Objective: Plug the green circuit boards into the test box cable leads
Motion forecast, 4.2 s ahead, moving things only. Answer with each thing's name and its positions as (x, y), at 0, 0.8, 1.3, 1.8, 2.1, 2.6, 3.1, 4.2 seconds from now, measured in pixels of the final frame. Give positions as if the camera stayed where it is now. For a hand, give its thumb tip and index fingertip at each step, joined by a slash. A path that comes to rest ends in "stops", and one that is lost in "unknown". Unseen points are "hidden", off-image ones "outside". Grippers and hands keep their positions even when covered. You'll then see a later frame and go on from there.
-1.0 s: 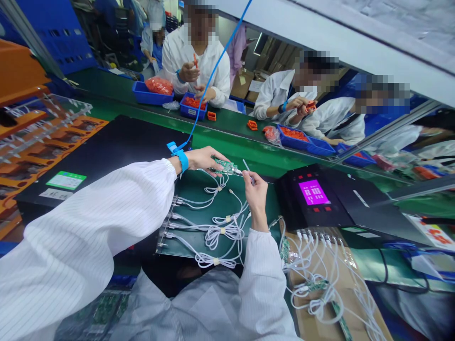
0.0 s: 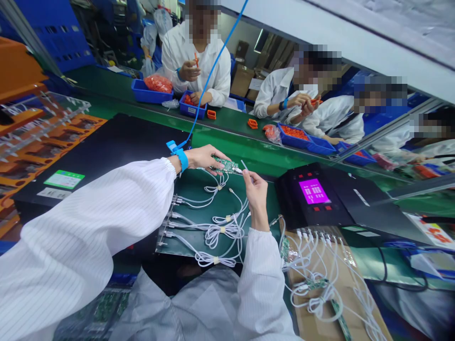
green circuit board: (230, 167) (230, 168) (230, 170) (230, 172) (227, 167) (228, 157) (231, 163) (227, 164)
thin white plastic stick: (246, 168) (243, 170) (244, 169) (247, 167) (253, 167) (251, 171) (258, 219) (258, 219)
left hand: (226, 170)/(233, 164) (225, 170)/(232, 165) (228, 172)/(233, 167) (227, 170)/(229, 169) (230, 163)/(225, 165) (232, 159)/(220, 163) (230, 167)/(222, 171) (226, 167)/(222, 170)
right hand: (244, 169)/(240, 173) (241, 172)/(238, 176) (241, 171)/(239, 175) (240, 173)/(239, 176) (249, 170)/(242, 171) (248, 174)/(254, 163) (235, 172)/(233, 169) (232, 170)/(230, 170)

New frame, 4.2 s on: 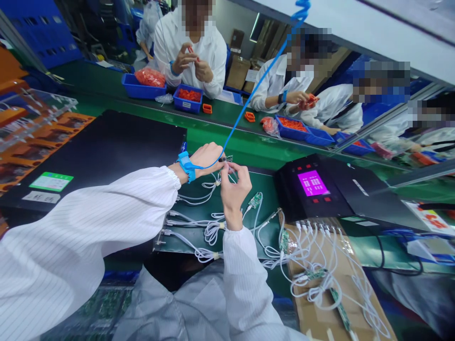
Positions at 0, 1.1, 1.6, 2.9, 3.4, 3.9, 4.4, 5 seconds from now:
green circuit board: (224, 159) (223, 162) hidden hidden (231, 162) (224, 154) (225, 140) (228, 163)
green circuit board: hidden hidden hidden hidden hidden hidden (211, 136) (219, 154)
right hand: (228, 165)/(226, 165) (225, 164)/(222, 166) (229, 165)/(227, 164) (227, 165)/(224, 166) (235, 165)/(233, 164) (246, 157)/(247, 154) (206, 164)/(206, 160) (232, 196)/(233, 192)

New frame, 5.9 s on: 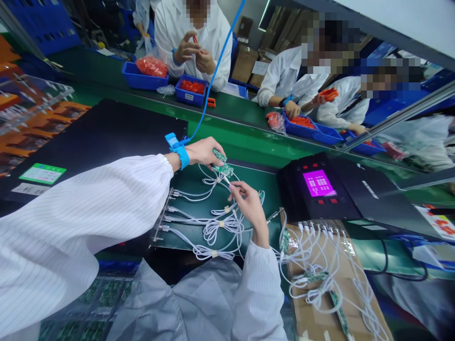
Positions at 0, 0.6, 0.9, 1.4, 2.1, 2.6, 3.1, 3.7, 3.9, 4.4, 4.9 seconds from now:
green circuit board: (223, 170) (223, 169) (224, 170) (222, 174) (223, 174) (223, 174) (221, 177) (206, 187) (207, 186) (210, 185) hidden
green circuit board: (219, 155) (215, 152) (215, 152) (215, 157) (214, 158) (215, 158) (215, 162) (188, 184) (189, 183) (190, 179) hidden
white test cable: (226, 209) (234, 212) (233, 212) (230, 211) (227, 211) (226, 211) (224, 209) (231, 208) (234, 208) (246, 208) hidden
thin white plastic stick: (258, 212) (258, 212) (258, 212) (258, 212) (258, 212) (258, 212) (258, 212) (258, 212) (259, 213) (259, 193) (258, 224)
left hand: (224, 164)/(226, 160) (224, 165)/(225, 158) (223, 165)/(224, 159) (224, 170)/(225, 163) (224, 170)/(226, 164) (224, 171)/(227, 165) (221, 173)/(223, 171) (204, 193)/(205, 180) (205, 189)/(207, 182) (209, 188)/(209, 184) unknown
right hand: (230, 186)/(228, 186) (239, 184)/(234, 186) (240, 184)/(234, 186) (238, 186)/(233, 189) (239, 185)/(233, 187) (239, 185)/(234, 187) (248, 208)/(247, 213) (256, 227)/(253, 219) (251, 225)/(248, 227) (250, 215)/(260, 210) (221, 197)/(224, 191)

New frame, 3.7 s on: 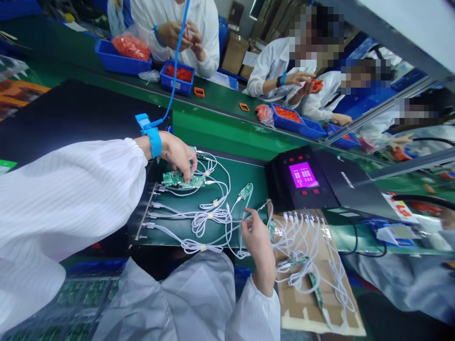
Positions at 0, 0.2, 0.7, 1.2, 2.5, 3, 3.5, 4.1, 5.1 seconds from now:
green circuit board: (193, 181) (194, 179) (196, 179) hidden (210, 182) (212, 181) (214, 179) (226, 173) (207, 172)
green circuit board: (173, 178) (174, 177) (175, 173) hidden (202, 168) (203, 168) (206, 169) hidden hidden
white test cable: (215, 203) (218, 203) (227, 202) hidden (226, 203) (235, 201) (244, 199) hidden hidden
thin white plastic stick: (247, 202) (246, 205) (247, 186) (254, 212) stops
right hand: (244, 219)/(241, 211) (240, 217)/(236, 219) (238, 208)/(248, 202) (209, 190)/(212, 185) (211, 191)/(208, 185) (211, 189)/(207, 185) (208, 187)/(204, 184) (229, 180)/(225, 178) (207, 177)/(204, 175)

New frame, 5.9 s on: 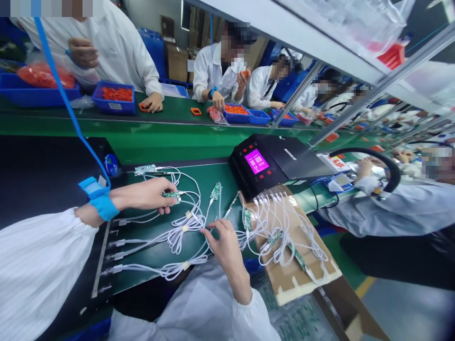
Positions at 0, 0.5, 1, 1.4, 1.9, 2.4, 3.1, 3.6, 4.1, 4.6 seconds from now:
green circuit board: (167, 194) (180, 205) (183, 214) (183, 216) (184, 220) (177, 217) (177, 217) (181, 204) (185, 204) (185, 202)
white test cable: (184, 229) (184, 229) (178, 233) (177, 234) (177, 236) (178, 234) (180, 231) stops
left hand: (181, 203)/(174, 205) (189, 214)/(183, 213) (193, 225)/(186, 221) (192, 226)/(187, 221) (188, 228)/(190, 220) (184, 228)/(180, 224) (183, 225)/(184, 221) (183, 213)/(183, 206) (192, 213)/(188, 209) (190, 208)/(180, 204)
right hand: (204, 226)/(207, 228) (205, 233)/(200, 230) (201, 232)/(196, 227) (198, 230)/(190, 227) (195, 231)/(187, 231) (219, 226)/(217, 232) (213, 230)/(214, 234) (210, 230)/(209, 229) (203, 236)/(202, 230) (209, 241)/(205, 222)

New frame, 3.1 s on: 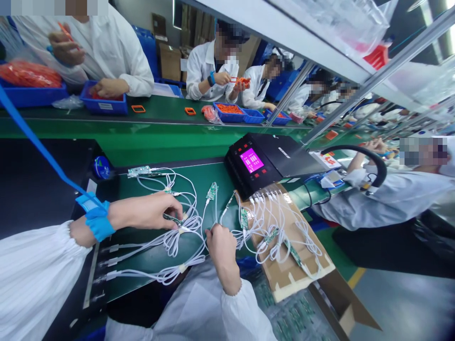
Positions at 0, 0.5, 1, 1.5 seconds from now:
green circuit board: (172, 220) (176, 206) (180, 207) (180, 204)
left hand: (178, 228)/(180, 223) (179, 215)/(179, 208) (187, 215)/(183, 211) (186, 210)/(175, 206)
right hand: (210, 230)/(211, 234) (207, 231)/(206, 231) (200, 238)/(199, 232) (206, 243)/(201, 224)

